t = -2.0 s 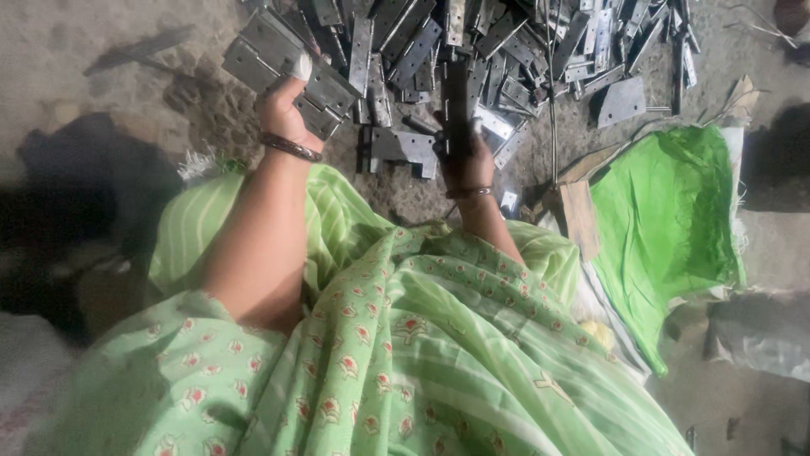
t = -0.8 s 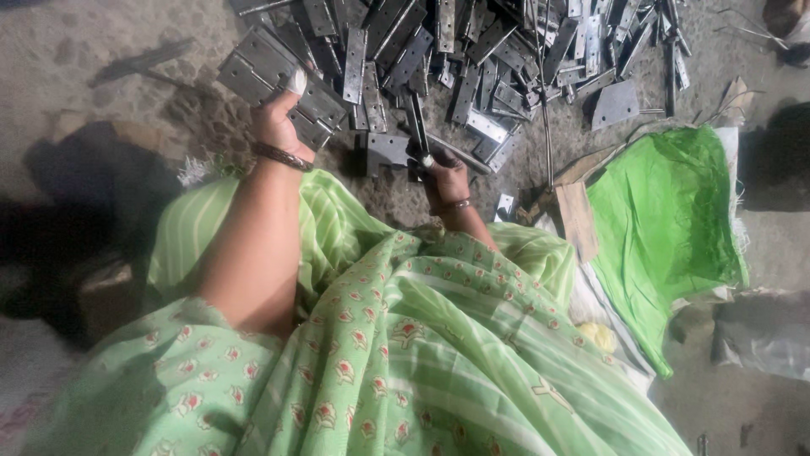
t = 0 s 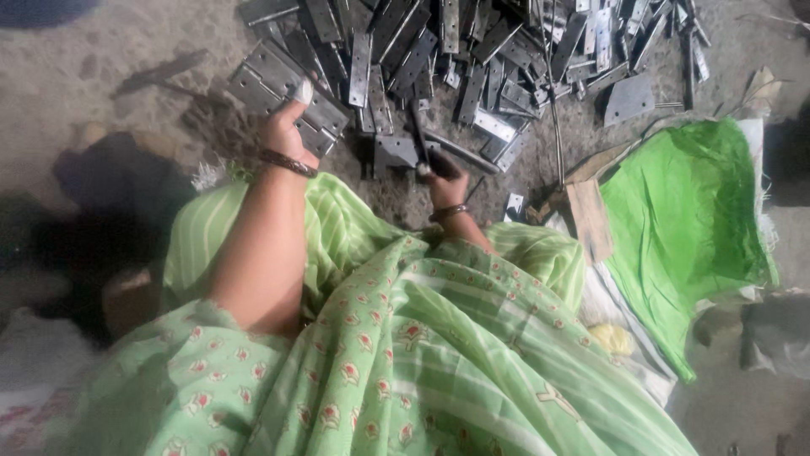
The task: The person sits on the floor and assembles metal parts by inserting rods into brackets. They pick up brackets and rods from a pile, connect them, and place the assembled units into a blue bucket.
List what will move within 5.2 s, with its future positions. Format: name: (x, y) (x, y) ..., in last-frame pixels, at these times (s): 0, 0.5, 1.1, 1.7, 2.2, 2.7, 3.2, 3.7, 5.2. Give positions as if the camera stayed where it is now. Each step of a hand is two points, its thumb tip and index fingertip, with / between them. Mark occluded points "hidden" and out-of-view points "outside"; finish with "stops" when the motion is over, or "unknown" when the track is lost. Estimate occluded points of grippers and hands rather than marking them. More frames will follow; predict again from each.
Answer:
stack of metal hinges: (289, 98) (295, 93) (483, 169) (337, 99) (322, 102) (317, 87) (309, 84) (306, 91) (314, 79)
dark metal hinge: (419, 134) (415, 141) (527, 199) (388, 110) (393, 80) (328, 80) hidden hidden hidden
short dark metal hinge: hidden hidden hidden hidden hidden (426, 70) (420, 69) (438, 125) (416, 72)
left hand: (303, 89)/(299, 68) (314, 93)/(294, 68) (502, 195)/(487, 150) (373, 134)/(356, 96) (319, 102)/(321, 83) (331, 91)/(326, 67) (314, 86)/(301, 66) (319, 79)/(304, 64) (317, 82)/(311, 55)
right hand: (428, 168)/(430, 156) (428, 162)/(428, 153) (533, 220)/(531, 203) (428, 123)/(420, 130) (420, 110)/(417, 97) (427, 105)/(430, 82) (421, 104)/(439, 70) (456, 131)/(452, 130) (403, 103)/(425, 82)

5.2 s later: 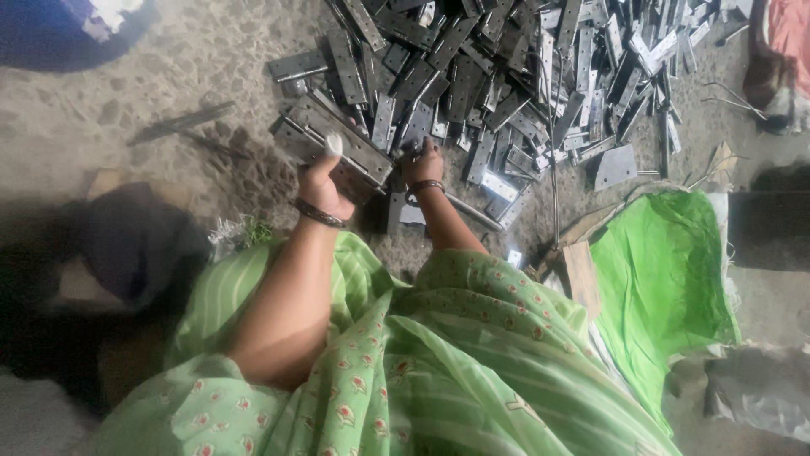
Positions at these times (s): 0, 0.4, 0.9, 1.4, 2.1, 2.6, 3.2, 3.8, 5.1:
stack of metal hinges: (333, 144) (336, 146) (328, 143) (321, 163) (321, 167) (334, 169) (340, 176) (375, 184) (401, 197)
dark metal hinge: hidden (407, 134) (404, 147) (420, 209) (439, 188) (442, 168) (348, 156) hidden hidden
thick metal rod: (471, 209) (471, 209) (471, 209) (471, 209) (471, 209) (471, 209) (471, 209) (471, 209) (480, 161)
left hand: (337, 148)/(330, 122) (350, 147)/(335, 125) (341, 146)/(321, 121) (330, 155)/(327, 137) (326, 160)/(329, 144) (318, 171)/(334, 151) (324, 176)/(345, 162) (381, 183)/(389, 172) (404, 215)/(403, 181)
right hand: (404, 155)/(426, 137) (392, 159)/(422, 149) (410, 160)/(406, 155) (436, 228)/(429, 221) (438, 219)/(437, 210) (460, 195)/(463, 183) (376, 235)/(358, 211) (409, 238)/(403, 225) (482, 205)/(477, 208)

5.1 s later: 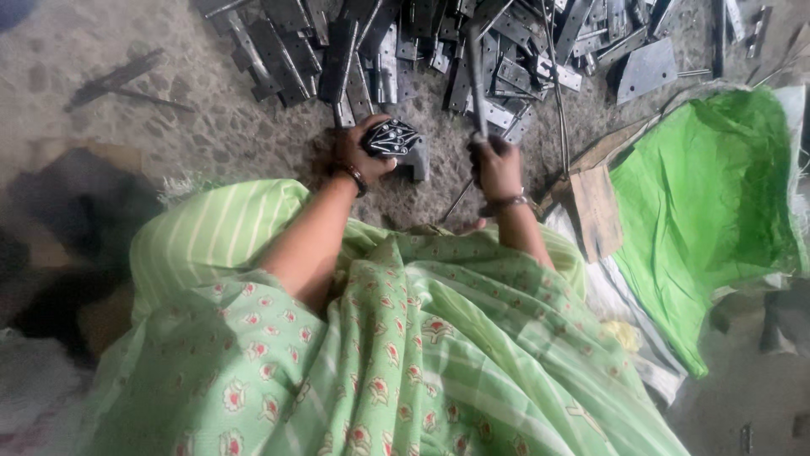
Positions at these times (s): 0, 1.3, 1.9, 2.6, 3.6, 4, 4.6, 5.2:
stack of metal hinges: (390, 138) (400, 136) (402, 145) outside hidden hidden hidden hidden
thick metal rod: (477, 89) (397, 145) (469, 125) (460, 123) stops
left hand: (395, 158)/(390, 119) (399, 158)/(393, 120) (412, 164)/(394, 127) outside (283, 76)/(285, 69) (279, 73)/(278, 60) (294, 99)/(278, 76) (298, 119)/(283, 95)
right hand: (479, 141)/(475, 145) (418, 195)/(422, 182) (468, 169)/(463, 169) (456, 147)/(470, 138) (622, 175)/(652, 161) (751, 314)/(760, 309) (465, 146)/(468, 136) (469, 143)/(499, 106)

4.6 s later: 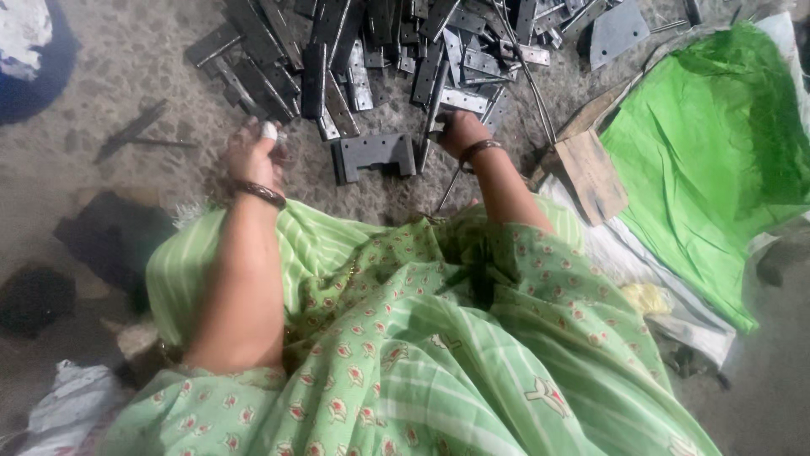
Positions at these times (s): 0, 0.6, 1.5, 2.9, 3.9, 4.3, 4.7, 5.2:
shiny steel hinge: (463, 101) (448, 109) (438, 122) (382, 140) (260, 133) (260, 127) (249, 119) (257, 134)
dark metal hinge: (359, 79) (359, 79) (359, 79) (359, 79) (359, 79) (347, 95) (353, 93) (381, 148)
left hand: (273, 137)/(255, 121) (282, 152)/(264, 135) (296, 159)/(285, 140) (314, 154)/(300, 141) (277, 126)/(268, 115) (279, 121)/(270, 112) (269, 114)/(262, 101) (259, 123)/(270, 105)
right hand: (438, 135)/(439, 125) (445, 131)/(463, 90) (439, 141)/(449, 126) (402, 161)/(394, 156) (383, 97)/(393, 86) (359, 95)/(364, 101) (398, 112)/(387, 113) (411, 147)/(404, 146)

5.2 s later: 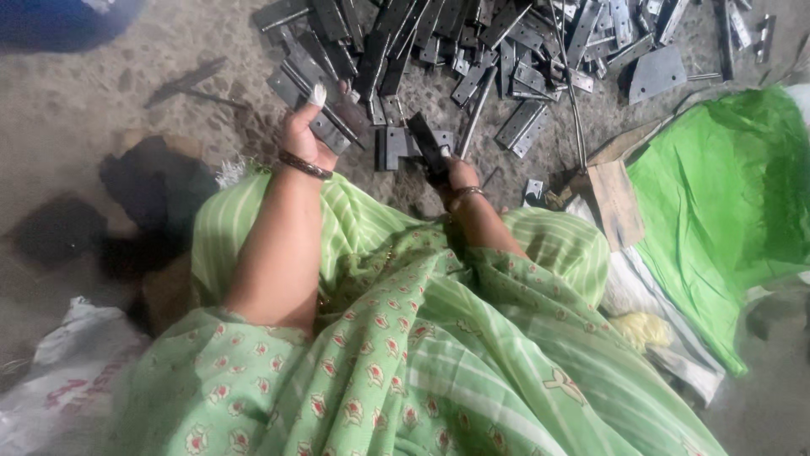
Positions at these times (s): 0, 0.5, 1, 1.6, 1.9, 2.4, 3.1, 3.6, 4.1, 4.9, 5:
shiny steel hinge: (314, 104) (308, 103) (317, 103) (333, 107) (299, 86) (313, 91) (291, 102) (295, 100) (320, 114) (305, 99) (310, 98)
dark metal hinge: (427, 144) (423, 132) (439, 130) (341, 83) (290, 63) hidden hidden hidden hidden hidden hidden
dark metal hinge: hidden hidden hidden hidden (397, 78) (400, 69) (423, 141) (432, 141) (407, 92) (309, 83) hidden
long dark metal hinge: (371, 63) (371, 63) (371, 63) (371, 63) (371, 63) (371, 63) (371, 63) (371, 63) (371, 63) (388, 55) (393, 56)
left hand: (318, 94)/(331, 79) (310, 95)/(320, 79) (316, 91)/(326, 79) (337, 101)/(342, 89) (324, 78)/(303, 71) (335, 92)/(318, 85) (299, 96)/(302, 77) (305, 90)/(307, 75) (312, 95)/(324, 83) (302, 81)/(302, 65) (308, 85)/(305, 61)
right hand: (445, 150)/(438, 149) (439, 158)/(434, 150) (439, 162)/(441, 151) (396, 120)/(398, 104) (418, 80)/(421, 75) (398, 87)/(400, 79) (440, 151)/(431, 149) (432, 166)/(430, 161) (427, 135)/(429, 114) (396, 93)/(391, 72) (393, 85)/(390, 73)

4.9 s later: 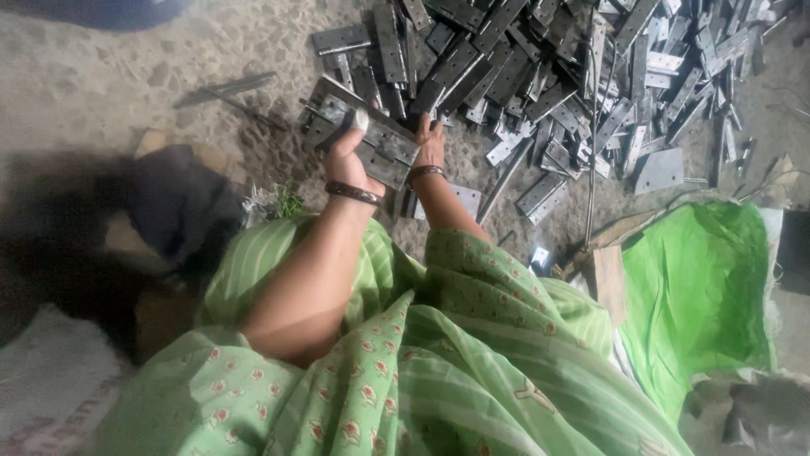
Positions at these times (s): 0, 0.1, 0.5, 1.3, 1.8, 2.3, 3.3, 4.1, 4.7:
shiny steel hinge: (357, 137) (362, 138) (360, 136) (353, 142) (350, 153) (350, 152) (364, 162) (349, 149) (355, 153)
long dark metal hinge: (427, 101) (430, 104) (425, 110) (478, 163) (477, 178) (448, 198) (458, 181) (363, 134) (368, 141)
left hand: (360, 121)/(360, 103) (366, 127)/(366, 101) (366, 127)/(366, 103) (356, 128)/(356, 112) (338, 139)/(352, 120) (341, 138)/(354, 122) (350, 142)/(364, 124) (366, 139)/(353, 118) (366, 143)/(370, 119)
right hand: (424, 138)/(424, 117) (422, 128)/(422, 116) (425, 128)/(425, 122) (489, 189)/(473, 183) (461, 214)/(461, 199) (455, 220)/(453, 213) (466, 214)/(470, 204) (432, 175)/(445, 158) (424, 174)/(433, 167)

